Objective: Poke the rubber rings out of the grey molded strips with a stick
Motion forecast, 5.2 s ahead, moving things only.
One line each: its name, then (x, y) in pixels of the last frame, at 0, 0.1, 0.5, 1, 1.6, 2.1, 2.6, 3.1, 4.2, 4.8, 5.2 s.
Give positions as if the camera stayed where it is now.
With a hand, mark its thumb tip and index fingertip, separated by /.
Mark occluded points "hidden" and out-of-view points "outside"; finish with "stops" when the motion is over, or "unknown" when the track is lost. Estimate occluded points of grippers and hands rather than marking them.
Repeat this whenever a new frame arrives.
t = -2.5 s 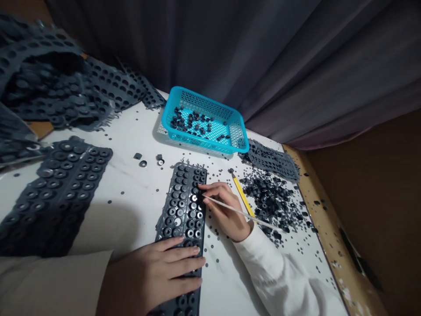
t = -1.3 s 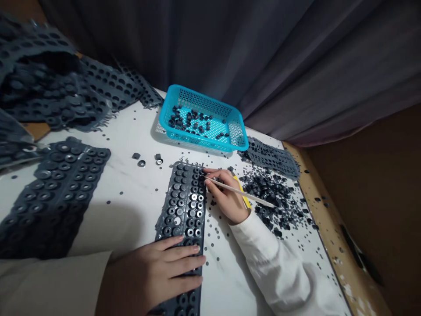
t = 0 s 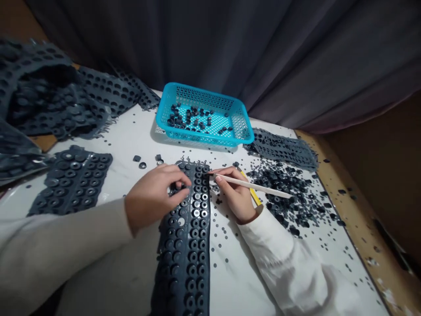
thin white stick: (251, 185) (251, 186) (245, 191) (246, 193) (246, 198) (244, 198) (244, 200) (244, 202) (259, 191) (244, 252) (241, 249)
left hand: (187, 189)/(189, 189) (192, 182)/(192, 182) (196, 181)/(195, 180) (196, 179)/(195, 182) (196, 179)/(194, 183) (196, 179)/(194, 183) (195, 179)/(194, 183) (195, 179)/(194, 183) (196, 182)/(196, 180) (194, 194)/(190, 194) (194, 200)/(187, 195)
right hand: (215, 176)/(216, 178) (216, 176)/(216, 178) (207, 185)/(207, 186) (208, 186)/(208, 186) (208, 186)/(208, 187) (207, 185)/(207, 187) (207, 186)/(207, 189) (207, 185)/(206, 188) (224, 173)/(223, 175) (202, 213)/(207, 220) (200, 214)/(203, 215)

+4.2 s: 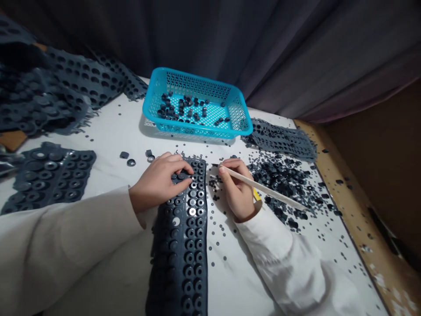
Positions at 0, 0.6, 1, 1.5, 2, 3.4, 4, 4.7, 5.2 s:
thin white stick: (259, 187) (244, 252) (240, 248) (240, 246) (249, 216) (246, 213) (243, 225) (252, 242) (241, 262)
left hand: (191, 178)/(191, 176) (190, 192)/(186, 192) (189, 197)/(182, 193) (189, 199)/(180, 192) (191, 199)/(181, 191) (188, 206)/(181, 191) (188, 206)/(181, 191) (190, 203)/(181, 191) (189, 202)/(182, 191)
right hand: (221, 169)/(220, 170) (199, 211)/(204, 218) (197, 213)/(200, 213) (200, 201)/(201, 206) (205, 199)/(205, 199) (204, 201)/(205, 201) (203, 203)/(199, 205) (206, 218)/(204, 217) (197, 217)/(197, 218)

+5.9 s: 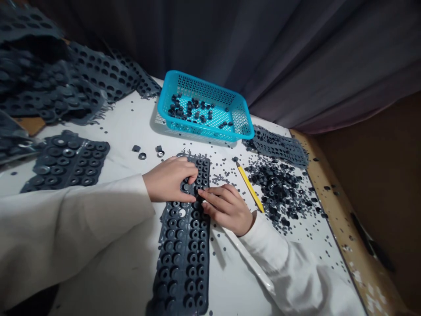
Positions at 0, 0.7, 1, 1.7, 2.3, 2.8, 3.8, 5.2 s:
thin white stick: (243, 251) (245, 228) (239, 240) (247, 229) (254, 232) (247, 243) (252, 239) (249, 216)
left hand: (193, 197)/(188, 185) (193, 196)/(188, 185) (193, 196)/(188, 185) (195, 197)/(189, 184) (195, 203)/(192, 199) (193, 203)/(191, 198) (192, 204)/(189, 193) (194, 206)/(192, 190)
right hand: (205, 205)/(205, 211) (206, 211)/(204, 209) (205, 207)/(204, 210) (218, 192)/(212, 188) (209, 218)/(208, 218) (206, 220)/(204, 219) (207, 222)/(205, 218) (220, 196)/(217, 191)

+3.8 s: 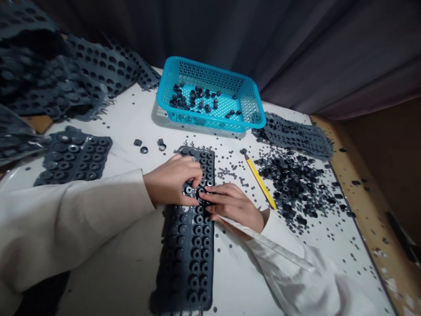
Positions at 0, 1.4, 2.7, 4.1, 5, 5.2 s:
thin white stick: (259, 239) (257, 214) outside outside outside outside
left hand: (196, 198)/(193, 187) (197, 201)/(195, 185) outside (147, 312)/(173, 299) outside/(173, 299) outside/(172, 298)
right hand: (211, 219)/(208, 213) (225, 191)/(221, 186) outside outside outside outside

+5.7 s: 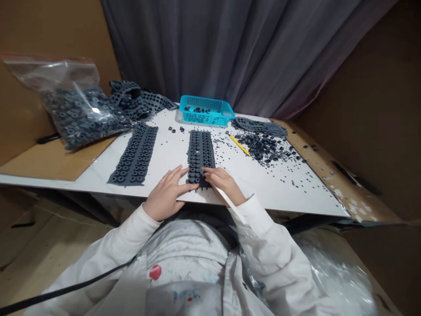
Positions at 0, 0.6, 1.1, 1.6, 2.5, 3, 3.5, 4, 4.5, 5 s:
thin white stick: (227, 199) (236, 183) (235, 182) (235, 182) (236, 181) (237, 182) (236, 185) (235, 191) stops
left hand: (179, 198)/(197, 186) (187, 197)/(197, 185) (194, 181)/(195, 178) (195, 179)/(197, 180) (196, 181)/(197, 179) (196, 180)/(197, 179) (196, 178)/(197, 179) (197, 177)/(197, 179) (196, 178)/(197, 179) (196, 181)/(198, 180)

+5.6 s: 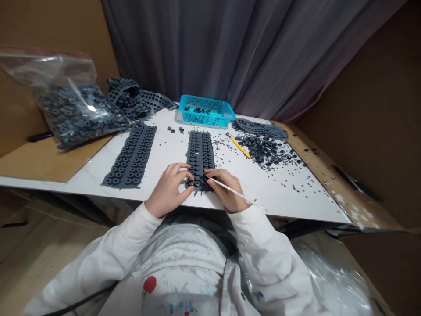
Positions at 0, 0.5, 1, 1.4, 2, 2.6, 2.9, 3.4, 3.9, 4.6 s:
right hand: (209, 180)/(206, 178) (205, 188)/(202, 186) (204, 187)/(201, 185) (204, 189)/(200, 187) (208, 181)/(206, 180) (205, 187)/(202, 185) stops

